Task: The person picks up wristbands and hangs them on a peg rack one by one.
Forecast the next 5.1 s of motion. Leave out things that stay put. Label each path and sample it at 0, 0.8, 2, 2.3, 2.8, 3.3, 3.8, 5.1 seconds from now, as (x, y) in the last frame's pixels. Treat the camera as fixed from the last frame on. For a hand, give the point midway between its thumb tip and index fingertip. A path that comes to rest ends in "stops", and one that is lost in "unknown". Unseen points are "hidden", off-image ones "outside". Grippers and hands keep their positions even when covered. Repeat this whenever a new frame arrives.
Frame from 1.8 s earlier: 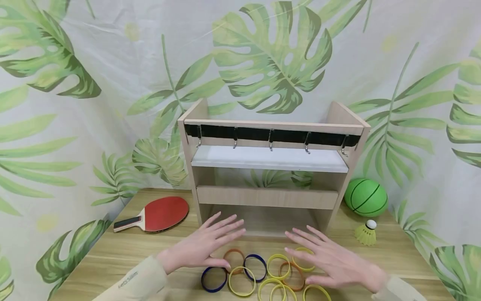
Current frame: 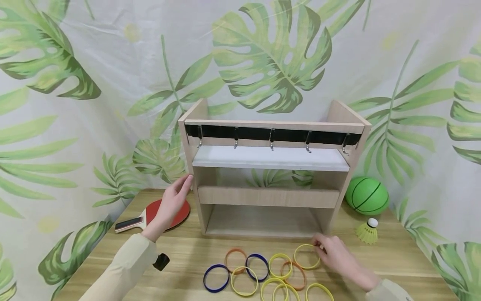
yellow wristband: (307, 256) (300, 239) (213, 166) (204, 158) stops
yellow wristband: (319, 294) (319, 294) (319, 294) (319, 294) (319, 294) (319, 294) (319, 294) (315, 269)
left hand: (184, 175) (187, 174) (190, 179) (191, 183) (190, 179) stops
right hand: (304, 245) (292, 227) (209, 150) (198, 144) (196, 146) (224, 168) (287, 242) (304, 251)

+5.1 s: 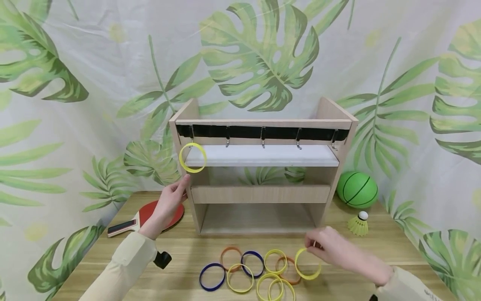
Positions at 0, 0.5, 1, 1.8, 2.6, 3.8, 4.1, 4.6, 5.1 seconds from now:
yellow wristband: (308, 263) (275, 202) (237, 158) (226, 158) stops
orange wristband: (289, 271) (289, 271) (289, 271) (289, 271) (289, 271) (297, 267) (301, 257) (287, 197) (269, 155)
right hand: (297, 247) (267, 190) (231, 146) (226, 145) (276, 231) (288, 252) (290, 241) (278, 187) (261, 144)

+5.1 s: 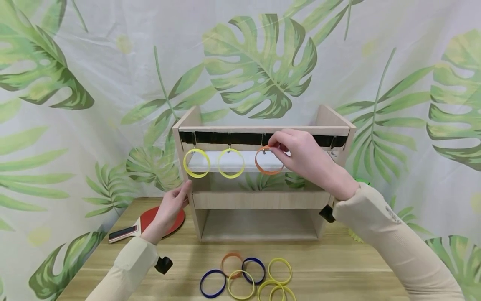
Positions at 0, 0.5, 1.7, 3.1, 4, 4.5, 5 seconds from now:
yellow wristband: (280, 271) (280, 271) (280, 271) (286, 265) (297, 205) (298, 168) (298, 165)
right hand: (262, 149) (256, 150) (276, 253) (278, 249) (290, 195) (294, 156) (292, 153)

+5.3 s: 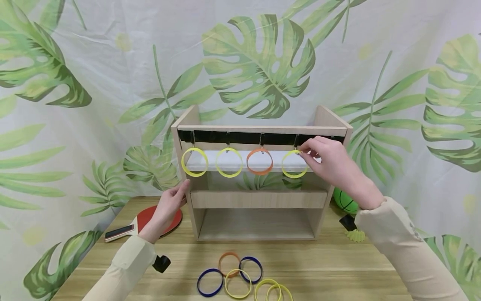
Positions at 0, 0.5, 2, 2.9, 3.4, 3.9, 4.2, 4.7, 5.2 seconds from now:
yellow wristband: (280, 294) (280, 294) (280, 296) (300, 253) (321, 194) (329, 165) stops
right hand: (292, 154) (291, 195) (275, 282) (290, 239) (316, 184) (327, 154) (326, 156) (320, 185) (278, 259)

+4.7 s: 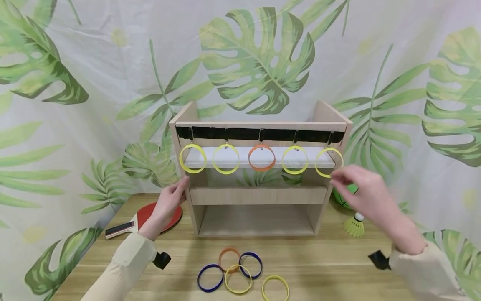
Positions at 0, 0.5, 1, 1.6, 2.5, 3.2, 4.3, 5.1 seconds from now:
yellow wristband: (276, 289) (276, 289) (275, 288) (281, 281) (237, 198) (191, 159) stops
right hand: (320, 182) (278, 255) (270, 276) (270, 263) (230, 186) (187, 144) (229, 221) (247, 254)

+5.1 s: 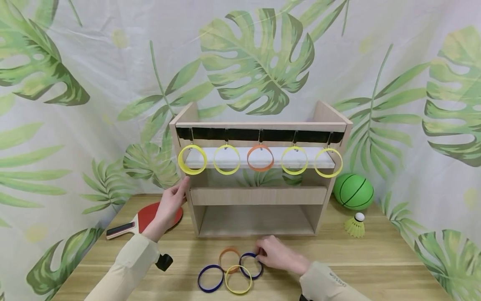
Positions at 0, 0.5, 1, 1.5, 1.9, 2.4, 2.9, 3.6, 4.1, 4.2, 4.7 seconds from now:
blue wristband: (251, 266) (254, 260) (255, 236) (240, 191) (226, 160) stops
yellow wristband: (239, 279) (239, 279) (239, 279) (239, 279) (239, 279) (239, 279) (239, 279) (239, 279) (240, 280) (243, 280) (255, 252)
right hand: (247, 254) (250, 247) (248, 225) (234, 180) (220, 149) (220, 147) (230, 172) (238, 262) (237, 267) (238, 266) (247, 238)

